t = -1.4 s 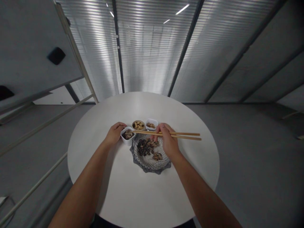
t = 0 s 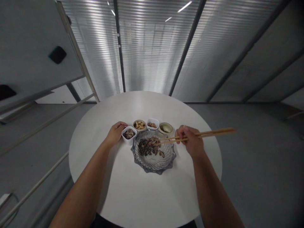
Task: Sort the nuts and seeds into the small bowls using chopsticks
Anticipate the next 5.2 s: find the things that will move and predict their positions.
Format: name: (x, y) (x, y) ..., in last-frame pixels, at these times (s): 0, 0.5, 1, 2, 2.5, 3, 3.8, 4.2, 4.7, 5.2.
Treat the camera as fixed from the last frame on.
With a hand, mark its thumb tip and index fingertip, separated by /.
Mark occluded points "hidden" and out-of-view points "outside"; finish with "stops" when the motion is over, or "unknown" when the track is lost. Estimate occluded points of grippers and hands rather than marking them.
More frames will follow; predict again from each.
pair of long wooden chopsticks: (196, 136) (187, 137) (184, 138) (182, 139) (183, 139) (183, 136) (183, 135) (179, 135) (178, 136) (172, 136)
right hand: (185, 126)/(182, 139) (177, 128)/(174, 140) (175, 128)/(170, 140) (171, 130)/(168, 142) (172, 130)/(169, 142) (175, 125)/(170, 138) (184, 123)/(173, 136) (177, 122)/(169, 137) (173, 123)/(168, 137) (171, 123)/(161, 133)

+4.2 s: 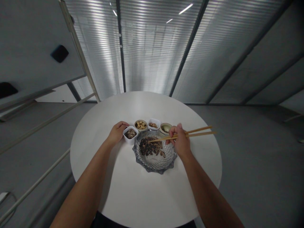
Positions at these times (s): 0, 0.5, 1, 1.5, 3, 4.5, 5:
pair of long wooden chopsticks: (181, 136) (181, 136) (175, 136) (186, 136) (181, 138) (180, 139) (191, 136)
right hand: (179, 123)/(171, 137) (176, 124)/(171, 137) (175, 124)/(164, 133) (179, 126)/(176, 137) (176, 126)/(169, 139) (171, 129)/(167, 141) (189, 124)/(178, 136)

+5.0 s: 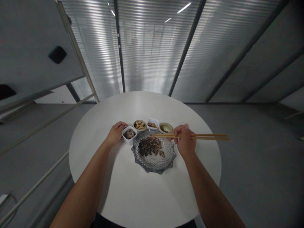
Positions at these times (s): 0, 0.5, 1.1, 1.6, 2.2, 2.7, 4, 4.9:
pair of long wooden chopsticks: (189, 136) (207, 136) (178, 140) (180, 139) (176, 139) (187, 138) (166, 136) (180, 134)
right hand: (186, 124)/(176, 136) (208, 124)/(193, 132) (166, 131)/(164, 141) (175, 127)/(167, 138) (168, 128)/(163, 138) (175, 128)/(175, 139) (162, 124)/(156, 133) (172, 123)/(170, 137)

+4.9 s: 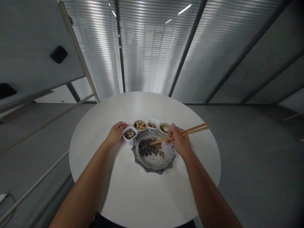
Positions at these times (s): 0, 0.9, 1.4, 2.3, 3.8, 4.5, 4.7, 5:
pair of long wooden chopsticks: (180, 134) (170, 136) (190, 136) (186, 136) (179, 138) (169, 139) (187, 137) (192, 133)
right hand: (172, 124)/(170, 137) (167, 124)/(159, 134) (178, 127)/(177, 138) (186, 122)/(174, 134) (169, 128)/(165, 138) (166, 127)/(159, 136) (180, 125)/(175, 135) (185, 122)/(179, 135)

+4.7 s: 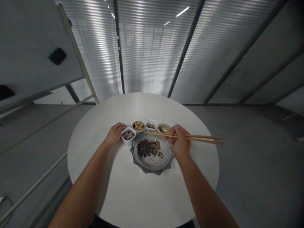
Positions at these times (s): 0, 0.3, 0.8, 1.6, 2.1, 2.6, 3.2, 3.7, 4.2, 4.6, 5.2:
pair of long wooden chopsticks: (183, 137) (188, 133) (189, 134) (181, 139) (168, 148) (182, 139) (178, 138) (173, 139) (189, 138) (193, 136) (186, 134)
right hand: (177, 125)/(172, 135) (181, 122)/(176, 136) (182, 123)/(176, 138) (180, 128)/(169, 138) (157, 137)/(154, 145) (173, 127)/(169, 140) (168, 129)/(164, 141) (174, 127)/(161, 137) (182, 125)/(175, 137) (183, 125)/(180, 139) (177, 124)/(175, 137)

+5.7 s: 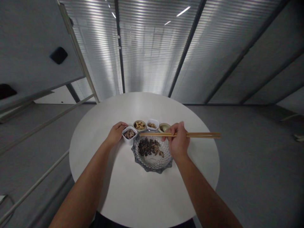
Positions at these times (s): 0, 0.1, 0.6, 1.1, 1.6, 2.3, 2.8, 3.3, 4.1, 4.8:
pair of long wooden chopsticks: (180, 135) (176, 134) (173, 132) (181, 136) (177, 136) (180, 135) (178, 134) (201, 135) (180, 137) (178, 135)
right hand: (182, 122)/(172, 134) (180, 121)/(169, 133) (169, 121)/(164, 132) (171, 126)/(169, 138) (167, 127)/(166, 139) (172, 124)/(169, 136) (171, 125)/(167, 137) (200, 122)/(188, 132) (172, 127)/(167, 139) (170, 125)/(167, 138)

